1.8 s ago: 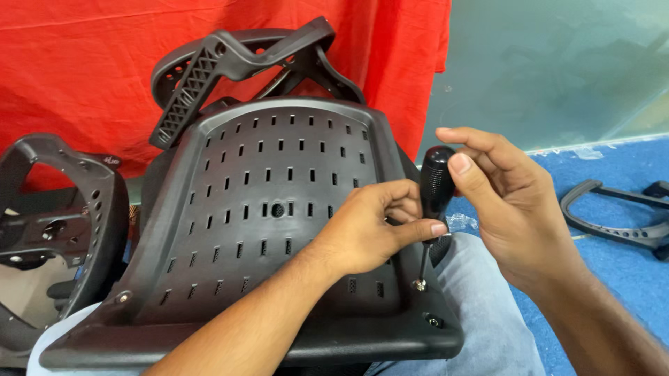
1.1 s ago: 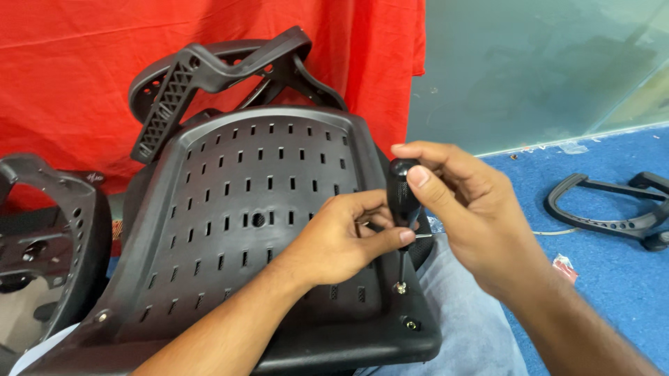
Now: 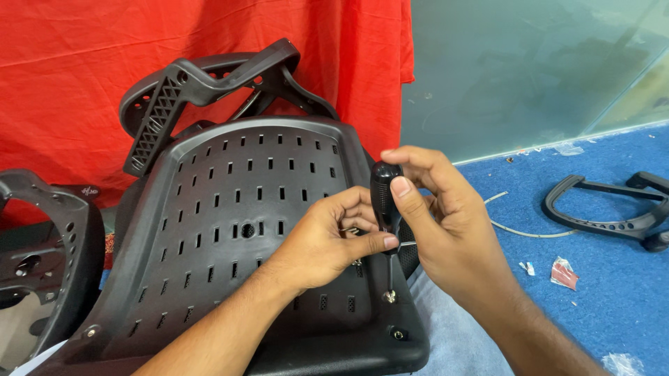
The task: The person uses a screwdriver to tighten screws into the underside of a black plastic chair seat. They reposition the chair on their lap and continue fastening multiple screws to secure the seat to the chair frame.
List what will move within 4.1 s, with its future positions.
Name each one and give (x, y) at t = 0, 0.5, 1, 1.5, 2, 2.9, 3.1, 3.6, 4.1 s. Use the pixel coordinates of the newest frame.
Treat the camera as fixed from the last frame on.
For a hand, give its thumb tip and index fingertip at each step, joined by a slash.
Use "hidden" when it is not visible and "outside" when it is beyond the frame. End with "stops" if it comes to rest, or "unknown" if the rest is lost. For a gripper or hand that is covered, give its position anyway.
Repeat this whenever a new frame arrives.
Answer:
right hand: (398, 186)/(388, 160) (393, 192)/(394, 164) (391, 199)/(389, 168) (396, 187)/(383, 165) (406, 183)/(389, 169) (415, 170)/(391, 165) (403, 179)/(390, 162) (402, 181)/(395, 149) (390, 186)/(389, 162)

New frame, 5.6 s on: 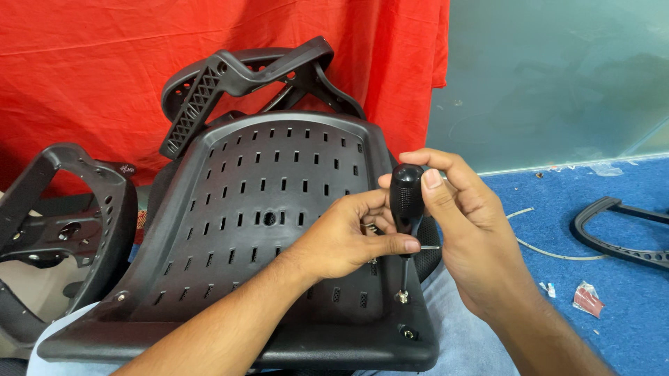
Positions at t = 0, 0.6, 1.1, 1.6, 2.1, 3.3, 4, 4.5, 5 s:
left hand: (414, 249)/(415, 223) (417, 244)/(417, 229) (419, 245)/(420, 221) (412, 240)/(410, 227) (409, 234)/(417, 214) (408, 235)/(414, 218) (410, 237)/(420, 219) (414, 245)/(419, 219) (416, 251)/(405, 231)
right hand: (430, 176)/(406, 164) (426, 180)/(409, 155) (410, 188)/(400, 162) (425, 174)/(407, 155) (414, 182)/(407, 152) (425, 178)/(413, 154) (424, 177)/(411, 152) (413, 182)/(409, 153) (412, 186)/(407, 156)

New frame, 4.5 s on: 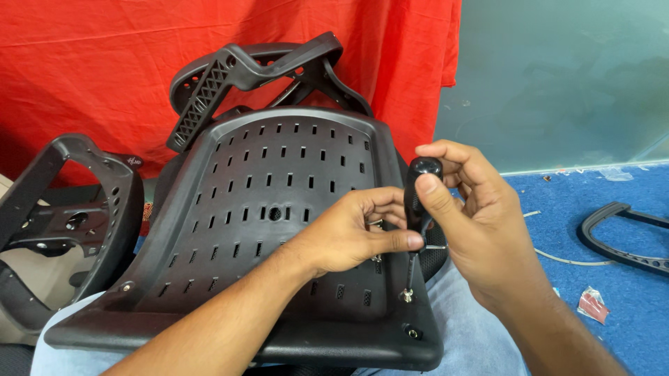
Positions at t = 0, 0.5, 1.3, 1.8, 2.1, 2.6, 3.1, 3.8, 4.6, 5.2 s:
left hand: (420, 244)/(426, 218) (422, 250)/(412, 230) (421, 244)/(410, 236) (415, 239)/(413, 236) (423, 249)/(409, 230) (419, 244)/(418, 230) (424, 244)/(425, 218) (424, 244)/(419, 224) (420, 242)/(415, 216) (419, 233)/(425, 208)
right hand: (420, 180)/(418, 151) (419, 185)/(415, 154) (433, 177)/(419, 155) (434, 177)/(426, 143) (430, 187)/(421, 161) (441, 173)/(429, 139) (432, 182)/(425, 153) (424, 187)/(423, 156) (422, 190)/(419, 152) (436, 180)/(424, 147)

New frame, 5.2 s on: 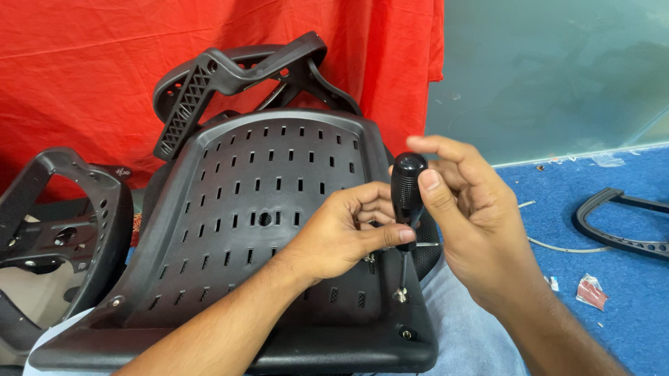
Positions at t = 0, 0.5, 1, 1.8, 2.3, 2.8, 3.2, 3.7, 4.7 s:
left hand: (411, 234)/(416, 209) (411, 238)/(422, 211) (414, 241)/(413, 216) (412, 242)/(413, 221) (409, 237)/(422, 210) (417, 246)/(411, 225) (410, 234)/(422, 216) (417, 250)/(410, 228) (416, 243)/(421, 222)
right hand: (425, 181)/(412, 147) (418, 184)/(417, 153) (421, 181)/(414, 149) (422, 179)/(410, 151) (420, 178)/(416, 140) (412, 189)/(412, 155) (424, 175)/(413, 142) (415, 182)/(412, 156) (425, 177)/(414, 148)

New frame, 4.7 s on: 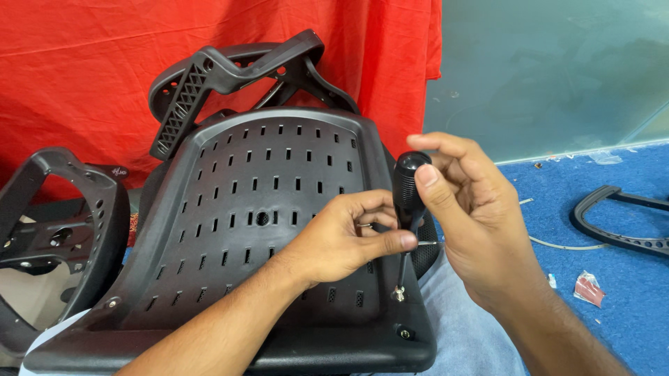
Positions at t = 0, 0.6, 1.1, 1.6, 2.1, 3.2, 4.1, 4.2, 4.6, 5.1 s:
left hand: (414, 241)/(418, 220) (414, 242)/(407, 228) (410, 234)/(414, 216) (409, 233)/(419, 208) (414, 242)/(410, 216) (411, 237)/(421, 218) (407, 232)/(423, 216) (405, 229)/(419, 214) (411, 245)/(404, 219) (408, 233)/(412, 218)
right hand: (423, 175)/(412, 146) (414, 179)/(409, 151) (432, 167)/(413, 146) (427, 167)/(415, 144) (422, 173)/(414, 145) (416, 177)/(407, 138) (425, 170)/(421, 126) (429, 166)/(416, 134) (403, 185)/(398, 143) (425, 169)/(410, 140)

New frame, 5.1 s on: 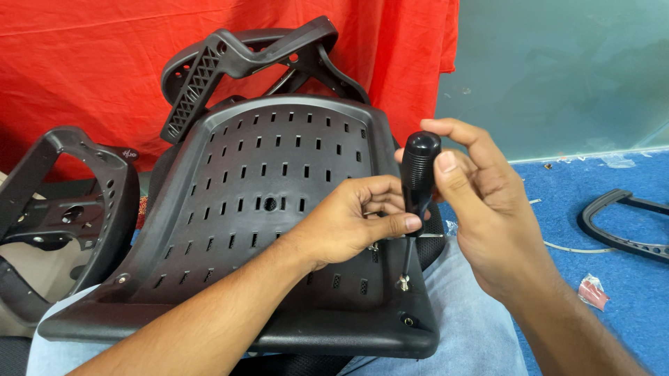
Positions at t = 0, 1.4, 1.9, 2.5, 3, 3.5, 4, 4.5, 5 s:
left hand: (418, 224)/(423, 210) (415, 223)/(426, 196) (419, 232)/(420, 207) (416, 226)/(418, 210) (418, 221)/(427, 210) (422, 235)/(422, 208) (415, 223)/(417, 213) (414, 222)/(424, 204) (420, 225)/(416, 204)
right hand: (440, 159)/(426, 129) (423, 172)/(423, 121) (417, 178)/(411, 133) (431, 169)/(420, 131) (426, 172)/(423, 126) (414, 181)/(413, 133) (429, 170)/(419, 127) (423, 173)/(426, 122) (413, 180)/(415, 130)

